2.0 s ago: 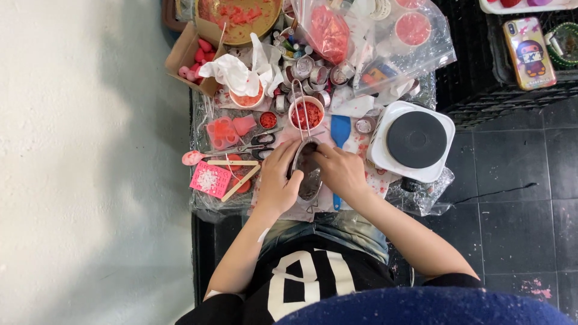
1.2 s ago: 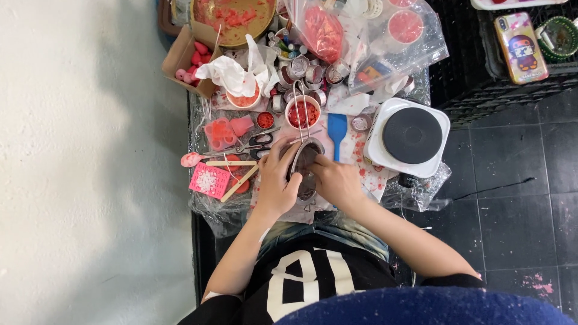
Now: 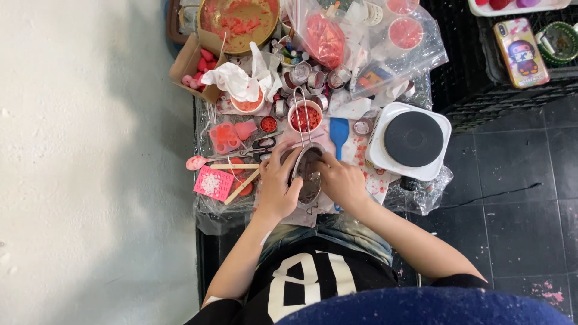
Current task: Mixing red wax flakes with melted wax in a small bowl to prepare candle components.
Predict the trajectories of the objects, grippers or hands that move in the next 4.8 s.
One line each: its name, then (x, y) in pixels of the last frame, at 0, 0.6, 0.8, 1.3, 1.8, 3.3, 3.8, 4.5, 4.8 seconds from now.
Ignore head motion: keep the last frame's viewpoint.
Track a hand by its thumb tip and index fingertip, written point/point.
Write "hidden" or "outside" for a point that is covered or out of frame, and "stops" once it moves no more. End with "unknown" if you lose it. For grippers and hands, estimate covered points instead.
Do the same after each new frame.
small steel melting bowl with wire handle: (307, 173) (305, 172) (304, 173) (304, 180) (304, 176) (295, 164) stops
left hand: (299, 179)/(302, 147) (298, 178)/(298, 147) (298, 183)/(297, 151) (297, 191)/(296, 159) (296, 188)/(297, 157) (269, 164)/(274, 142) (273, 167)/(277, 142) (274, 164)/(276, 140) (277, 164)/(283, 142)
right hand: (324, 173)/(317, 168) (322, 186)/(314, 181) (315, 182)/(313, 180) (316, 182)/(314, 181) (302, 193)/(299, 188) (311, 118)/(302, 108) (308, 117)/(306, 109) (309, 152)/(309, 149) (298, 146)/(296, 144)

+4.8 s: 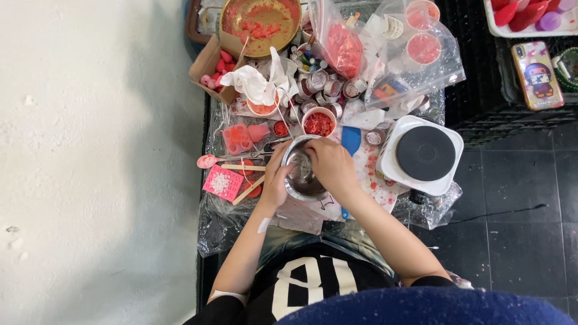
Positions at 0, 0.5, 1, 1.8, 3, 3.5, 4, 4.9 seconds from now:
left hand: (289, 166)/(296, 144) (285, 167)/(287, 146) (277, 152)/(277, 137) (299, 123)/(300, 113) (276, 156)/(283, 142) (282, 155)/(290, 140) (282, 161)/(289, 143) (286, 166)/(285, 140)
right hand: (311, 149)/(309, 147) (330, 148)/(329, 142) (313, 179)/(312, 167) (309, 179)/(313, 172) (324, 137)/(319, 132) (304, 173)/(301, 171) (311, 170)/(308, 166) (326, 161)/(328, 161)

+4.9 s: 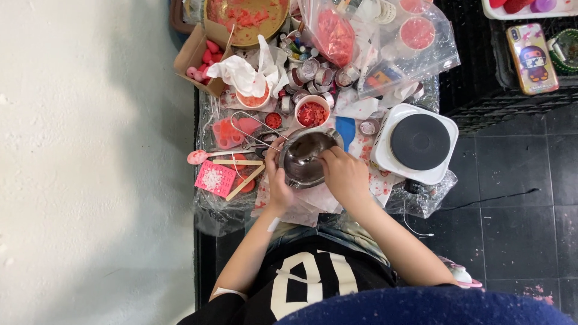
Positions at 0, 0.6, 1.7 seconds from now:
small steel melting bowl with wire handle: (309, 158) (317, 150) (328, 149)
left hand: (282, 165)/(281, 138) (299, 153)/(306, 141) (308, 158)/(312, 147)

